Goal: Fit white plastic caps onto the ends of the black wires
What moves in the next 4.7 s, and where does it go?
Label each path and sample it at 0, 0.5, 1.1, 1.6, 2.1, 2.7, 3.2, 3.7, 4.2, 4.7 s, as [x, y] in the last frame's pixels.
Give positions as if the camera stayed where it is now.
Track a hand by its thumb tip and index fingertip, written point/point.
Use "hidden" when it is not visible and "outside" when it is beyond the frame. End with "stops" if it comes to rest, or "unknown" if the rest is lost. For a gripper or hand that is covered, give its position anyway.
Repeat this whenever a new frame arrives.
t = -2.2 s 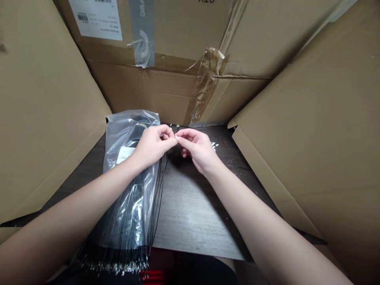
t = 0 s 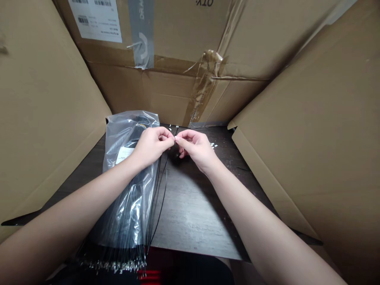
thin black wire: [164, 194] [164, 191] [161, 184] [161, 184] [161, 185] [160, 187] [160, 187] [161, 191] stops
small white plastic cap: [176, 139] [178, 138] [178, 136] [179, 137] [178, 137] [178, 137] [179, 138] [184, 134] [183, 131] [178, 135]
left hand: [174, 142]/[173, 145] [175, 142]/[175, 143] [178, 140]/[175, 142] [178, 141]/[175, 142] [176, 141]/[176, 142] [177, 141]/[176, 142] [177, 142]/[176, 142] [182, 142]/[178, 144] [181, 139]/[176, 140] [178, 138]/[175, 143]
right hand: [170, 138]/[177, 142] [171, 138]/[181, 141] [176, 136]/[181, 139] [176, 136]/[183, 140] [179, 137]/[181, 140] [179, 138]/[180, 140] [178, 138]/[181, 140] [183, 134]/[186, 137] [180, 128]/[183, 133] [175, 133]/[179, 138]

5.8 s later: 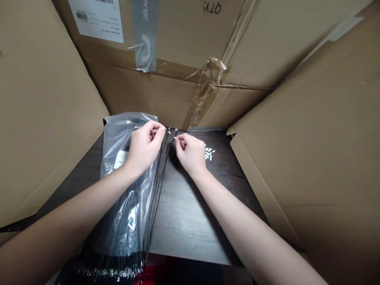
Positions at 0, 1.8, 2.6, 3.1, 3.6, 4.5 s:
small white plastic cap: [176, 139] [170, 135] stops
left hand: [164, 128]/[165, 133] [116, 240]/[126, 248] [119, 247]/[125, 255] [122, 242]/[122, 259] [123, 245]/[124, 261] [114, 255]/[119, 270]
right hand: [178, 138]/[176, 142] [171, 137]/[170, 143] stops

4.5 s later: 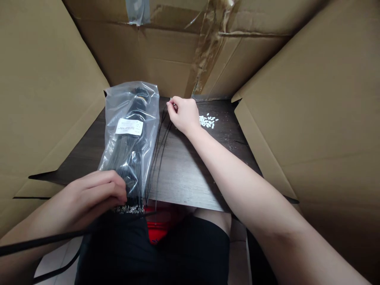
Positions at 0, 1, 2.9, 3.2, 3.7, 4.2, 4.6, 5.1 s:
thin black wire: hidden [112, 213] [31, 235] [77, 187] [129, 166] [136, 164] [136, 168] [133, 162]
small white plastic cap: hidden hidden hidden hidden hidden [188, 115] [178, 104] [178, 104]
left hand: [117, 193]/[122, 204] [104, 202]/[108, 212] [71, 148]/[79, 141] [145, 80]/[155, 79] [177, 108]/[183, 107] [178, 110]/[178, 111] stops
right hand: [169, 103]/[168, 109] [151, 114]/[149, 115] [113, 143]/[116, 136] [152, 103]/[155, 108] [195, 113]/[188, 115] [190, 116]/[187, 118] [177, 99]/[180, 101] [178, 100]/[179, 101]

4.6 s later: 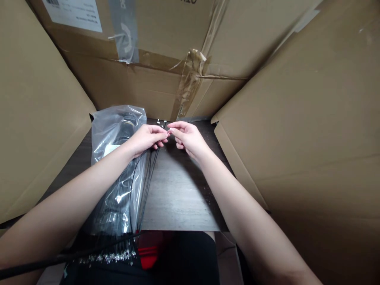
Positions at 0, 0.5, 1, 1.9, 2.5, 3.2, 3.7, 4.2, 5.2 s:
thin black wire: [131, 198] [127, 192] [129, 190] [132, 193] [131, 193] [128, 191] [126, 191] [126, 190] [119, 188]

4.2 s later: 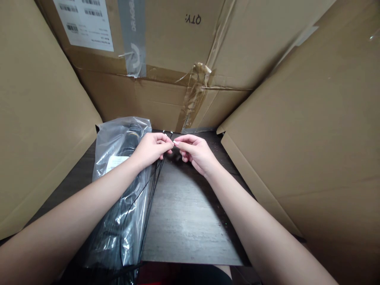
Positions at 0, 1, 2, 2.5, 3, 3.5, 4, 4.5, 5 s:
thin black wire: [128, 207] [121, 204] [119, 204] [119, 203] [119, 202] [124, 202] [129, 201] stops

